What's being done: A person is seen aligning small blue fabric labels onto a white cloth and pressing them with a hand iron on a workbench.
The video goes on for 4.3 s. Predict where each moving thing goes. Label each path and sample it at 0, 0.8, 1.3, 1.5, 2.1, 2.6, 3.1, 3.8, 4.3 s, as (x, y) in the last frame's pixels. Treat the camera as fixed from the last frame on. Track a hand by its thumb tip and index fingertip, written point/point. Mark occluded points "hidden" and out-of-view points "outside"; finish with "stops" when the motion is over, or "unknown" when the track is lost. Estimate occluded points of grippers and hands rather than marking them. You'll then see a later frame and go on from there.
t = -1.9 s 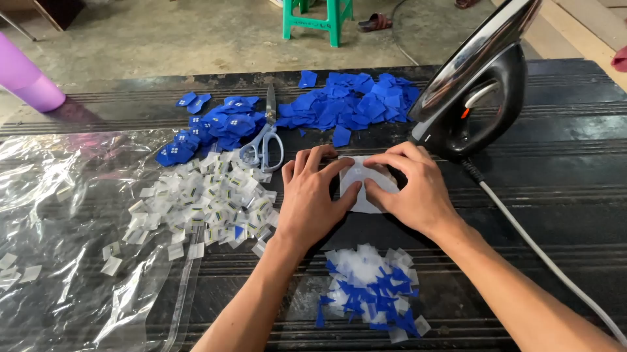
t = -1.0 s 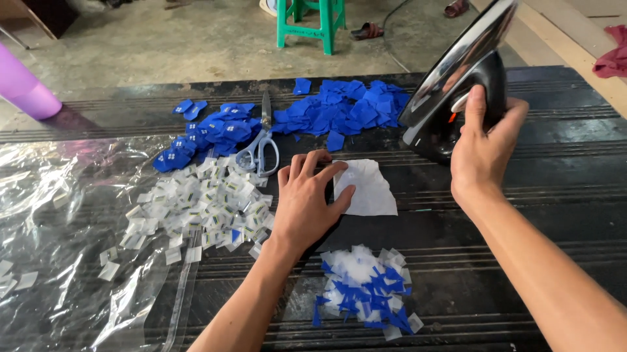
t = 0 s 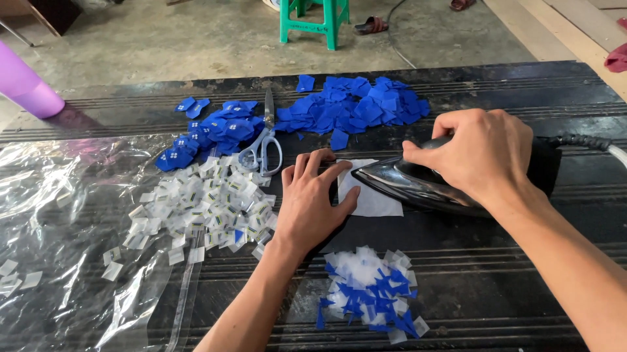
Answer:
black and chrome clothes iron: (453, 183) (454, 185) (457, 182) (460, 157) (455, 89) (463, 91) stops
white pressing cloth: (368, 194) (369, 193) (370, 193) (371, 189) (370, 188) (370, 189) (371, 190) (369, 179) (361, 160)
left hand: (359, 189)/(350, 167) (359, 189)/(351, 166) (359, 191)/(351, 167) (359, 191)/(349, 168) (359, 190)/(349, 167) (360, 193)/(351, 168) (372, 225)/(361, 198) (367, 207)/(363, 190) (341, 170)/(342, 168)
right hand: (403, 143)/(440, 154) (401, 146)/(441, 158) (406, 142)/(442, 149) (431, 98)/(455, 108) (511, 65)/(499, 89) (531, 87)/(527, 104) (391, 158)/(404, 163) (391, 153)/(392, 162) (401, 152)/(400, 172)

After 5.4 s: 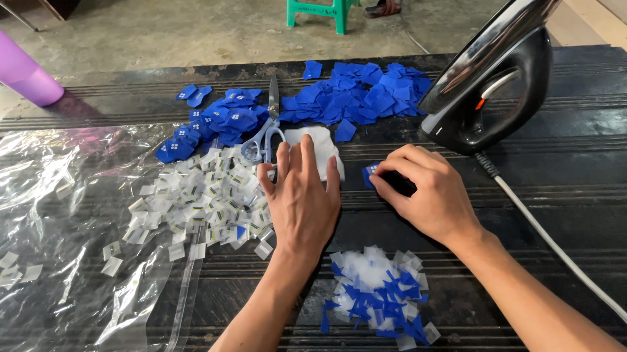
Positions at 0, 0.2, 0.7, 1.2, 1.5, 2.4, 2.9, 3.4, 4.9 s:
left hand: (333, 159)/(311, 143) (344, 163)/(329, 140) (366, 183)/(360, 170) (366, 180)/(364, 176) (365, 176)/(364, 178) (364, 175)/(367, 176) (365, 177)/(368, 176) (365, 177)/(368, 178) (364, 179)/(363, 170)
right hand: (370, 178)/(377, 172) (372, 174)/(375, 159) (371, 179)/(374, 163) (373, 177)/(371, 151) (373, 178)/(377, 167) (376, 176)/(375, 171) (374, 179)/(373, 172) (374, 180)/(373, 172) (381, 173)/(380, 164)

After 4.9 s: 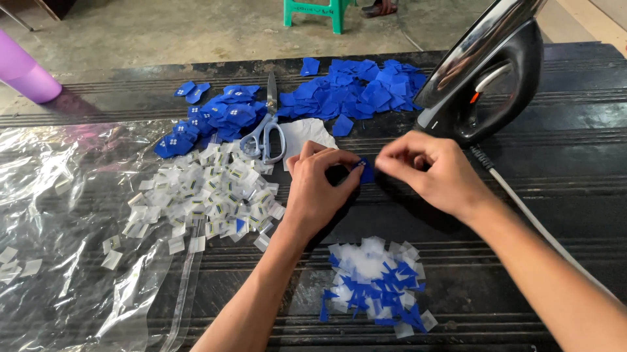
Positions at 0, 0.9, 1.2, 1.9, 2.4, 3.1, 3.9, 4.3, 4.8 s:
blue fabric label with white logo: (364, 172) (238, 100) hidden hidden hidden hidden hidden hidden hidden
blue fabric label: (342, 126) (342, 126) (342, 126) (359, 140) (370, 151) (368, 164) (362, 161) stops
left hand: (362, 171)/(360, 162) (246, 102)/(248, 99) (243, 106)/(234, 97) (351, 152)/(357, 133) (363, 147)/(360, 132) (356, 165)/(358, 148) (354, 161)/(351, 143) (351, 160)/(352, 152) (351, 162)/(356, 155)
right hand: (378, 165)/(376, 156) (374, 155)/(366, 147) (376, 156)/(366, 150) (378, 155)/(373, 147) (377, 148)/(372, 128) (377, 147)/(374, 141) (361, 157)/(361, 145) (380, 139)/(371, 137) (384, 239)/(386, 235)

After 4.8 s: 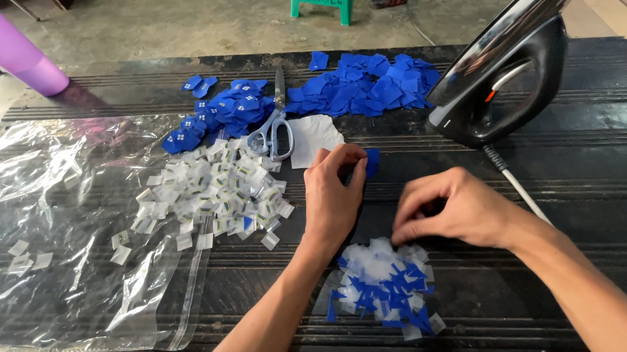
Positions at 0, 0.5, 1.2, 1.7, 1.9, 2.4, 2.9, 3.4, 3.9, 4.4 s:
left hand: (361, 162)/(367, 155) (367, 170)/(370, 164) (366, 165)/(366, 158) (355, 161)/(359, 155) (297, 159)/(297, 146) (257, 177)/(260, 180) (247, 174)/(252, 167) (250, 166)/(251, 159) (256, 176)/(261, 169) (312, 154)/(314, 142)
right hand: (393, 242)/(396, 238) (375, 173)/(374, 159) (376, 173)/(378, 159) (380, 162)/(380, 158) (383, 157)/(383, 155) stops

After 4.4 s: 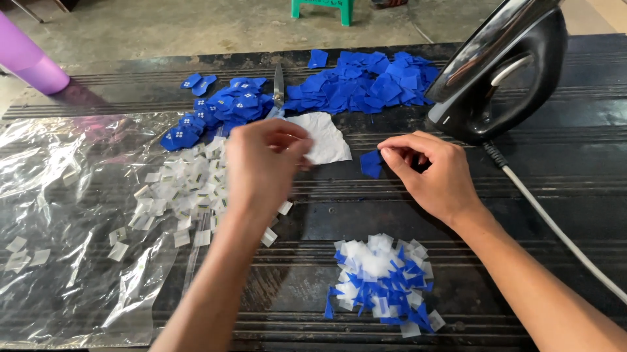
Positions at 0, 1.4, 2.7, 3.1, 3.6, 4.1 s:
small clear logo transfer: (306, 156) (382, 144) (372, 153) stops
left hand: (309, 149)/(311, 137) (380, 143)/(385, 132) (374, 170)/(363, 159) stops
right hand: (382, 149)/(382, 149) (381, 155)/(387, 131) (378, 159)/(379, 149) (375, 162)/(375, 154) (376, 161)/(376, 150) (376, 155)/(375, 147)

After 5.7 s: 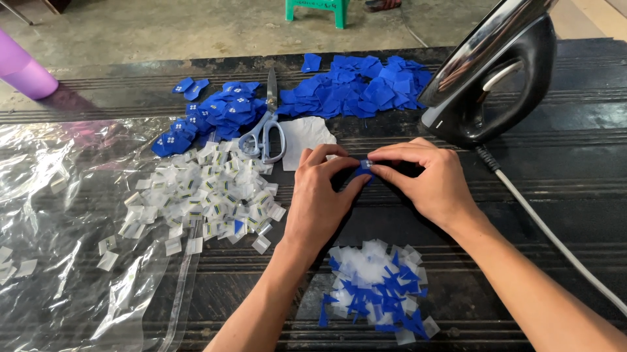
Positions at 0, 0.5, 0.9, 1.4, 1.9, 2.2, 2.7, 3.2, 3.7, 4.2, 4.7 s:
white pressing cloth: (305, 137) (305, 137) (305, 137) (305, 137) (313, 137) (312, 134) (328, 120) (373, 160) (381, 171) (381, 174) (377, 176)
left hand: (368, 174)/(358, 162) (369, 175)/(359, 163) (368, 174)/(359, 163) (369, 175)/(358, 163) (321, 180)/(325, 144) (319, 168)/(327, 143) (339, 153)/(347, 132) (359, 176)/(354, 150) (346, 160)/(331, 131) (353, 165)/(337, 133) (371, 181)/(357, 163)
right hand: (372, 167)/(368, 157) (373, 170)/(373, 154) (371, 169)/(372, 154) (374, 165)/(375, 147) (392, 145)/(386, 139) (396, 146)/(386, 140) (394, 136)/(382, 142) (393, 147)/(392, 141) (394, 148)/(396, 138) (385, 156)/(392, 143) (374, 174)/(380, 158)

